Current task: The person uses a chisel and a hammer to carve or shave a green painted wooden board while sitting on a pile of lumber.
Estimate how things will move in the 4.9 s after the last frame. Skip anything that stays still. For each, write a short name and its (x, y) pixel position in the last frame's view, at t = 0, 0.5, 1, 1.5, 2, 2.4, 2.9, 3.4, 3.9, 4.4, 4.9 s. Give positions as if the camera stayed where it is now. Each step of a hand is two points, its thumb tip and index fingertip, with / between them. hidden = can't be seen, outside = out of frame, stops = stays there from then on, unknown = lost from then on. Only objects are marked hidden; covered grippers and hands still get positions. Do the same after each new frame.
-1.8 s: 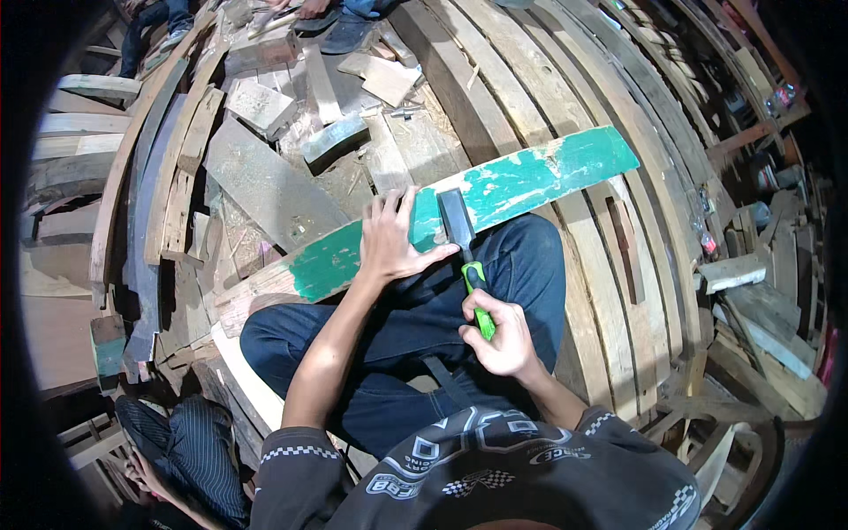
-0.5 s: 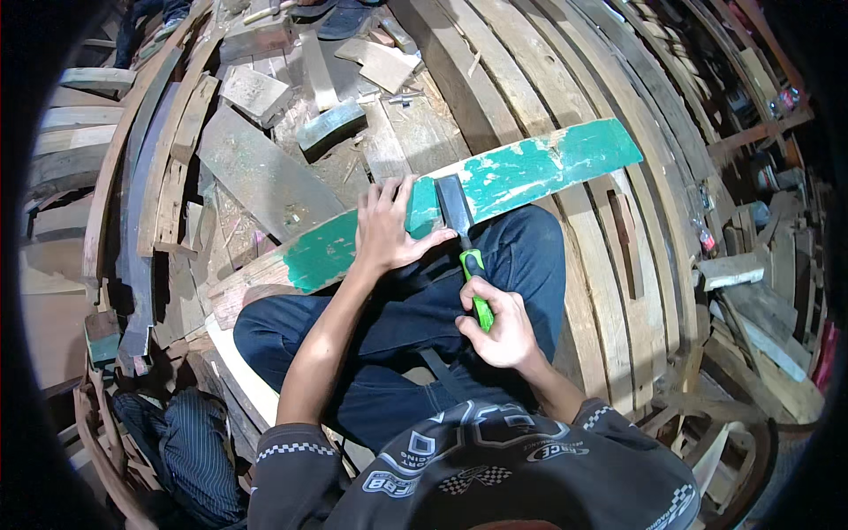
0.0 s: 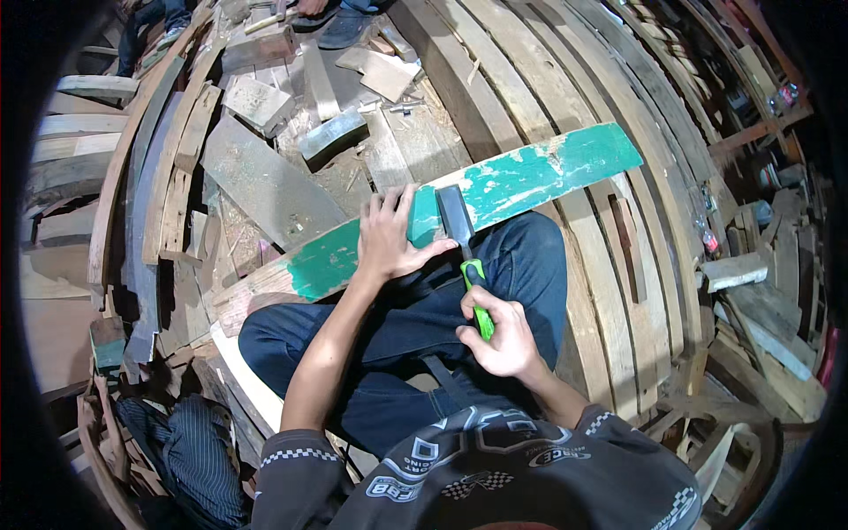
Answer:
chisel with green and black handle: (469, 260) (469, 259) (469, 259) (470, 254) (470, 250) (469, 237) (476, 248) (481, 261) (482, 261) (470, 264) (458, 255)
right hand: (463, 328)/(476, 314) (461, 328)/(474, 313) (462, 328)/(475, 312) (462, 319)/(476, 304) (464, 316)/(478, 303) (467, 306)/(480, 293) (475, 308)/(487, 298) (479, 324)/(488, 314) (474, 329)/(483, 317) (455, 352)/(456, 313) (431, 349)/(435, 305)

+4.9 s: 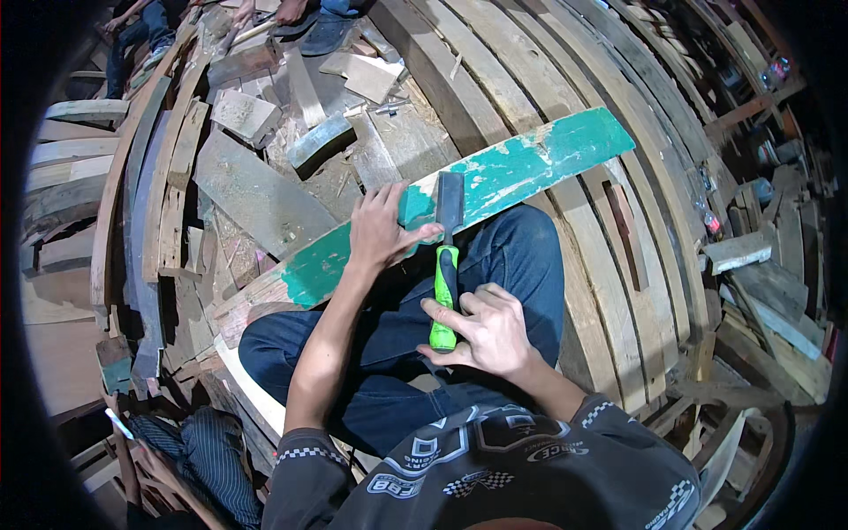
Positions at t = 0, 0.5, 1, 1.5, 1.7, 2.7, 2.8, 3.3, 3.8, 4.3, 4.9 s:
chisel with green and black handle: (447, 254) (437, 258) (427, 258) (423, 258) (426, 251) (430, 254) (430, 254) (428, 253) (426, 253) (432, 240) (432, 254)
left hand: (441, 233)/(405, 184) (431, 231)/(405, 182) (428, 231)/(404, 184) (428, 226)/(404, 183) stops
right hand: (425, 350)/(426, 306) (400, 348)/(412, 320) (384, 342)/(406, 325) (376, 334)/(394, 319) (378, 329)/(394, 315) (388, 333)/(401, 319) (390, 334)/(402, 318) (388, 332)/(403, 318) (390, 330)/(400, 317) (398, 320)/(411, 303) (398, 336)/(410, 321)

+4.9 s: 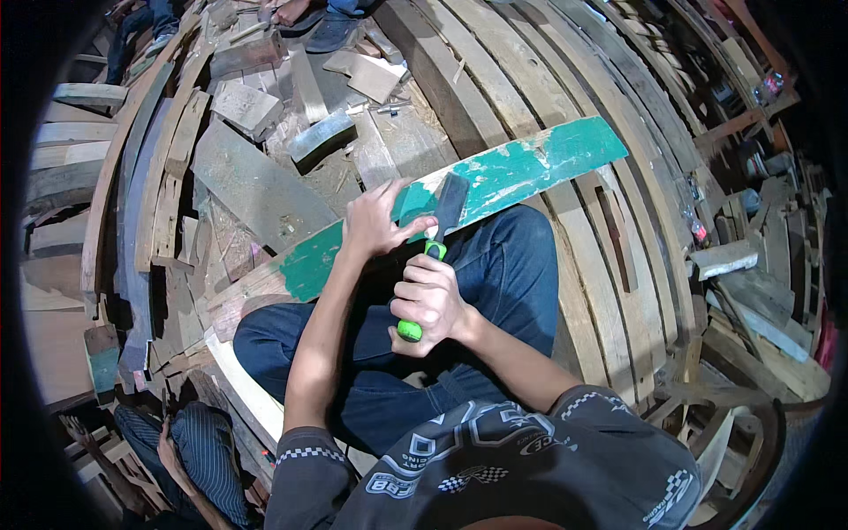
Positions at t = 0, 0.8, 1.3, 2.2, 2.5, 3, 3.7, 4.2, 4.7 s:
chisel with green and black handle: (435, 248) (436, 249) (434, 248) (427, 248) (431, 246) (433, 249) (433, 246) (428, 246) (431, 230)
right hand: (398, 328)/(412, 313) (400, 329)/(410, 312) (398, 327)/(407, 310) (383, 318)/(395, 303) (386, 318)/(400, 305) (390, 327)/(401, 310) (390, 324)/(404, 308) (386, 321)/(399, 308) (387, 304)/(398, 289)

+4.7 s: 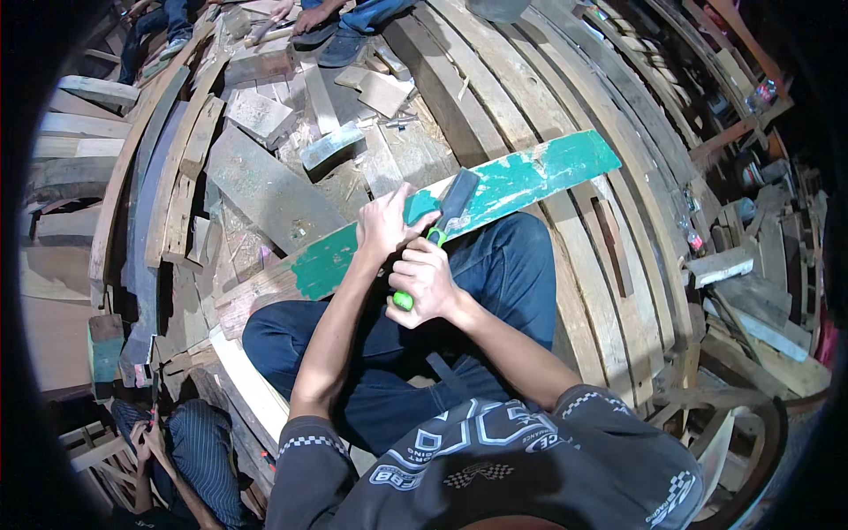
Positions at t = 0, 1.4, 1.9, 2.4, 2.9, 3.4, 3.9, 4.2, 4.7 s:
chisel with green and black handle: (436, 235) (430, 232) (420, 233) (399, 233) (415, 217) (401, 212) (390, 212) (389, 214) (396, 214)
left hand: (437, 215)/(412, 190) (400, 229)/(407, 186) (391, 230)/(390, 190) (392, 231)/(387, 196) (393, 230)/(387, 200) (392, 233)/(389, 214) (392, 236)/(388, 217) stops
right hand: (394, 304)/(405, 289) (367, 282)/(389, 268) (372, 290)/(375, 257) (336, 285)/(355, 248) (343, 266)/(367, 242) (333, 257)/(362, 239) (319, 241)/(352, 228) (323, 246)/(350, 231) (323, 250)/(352, 235)

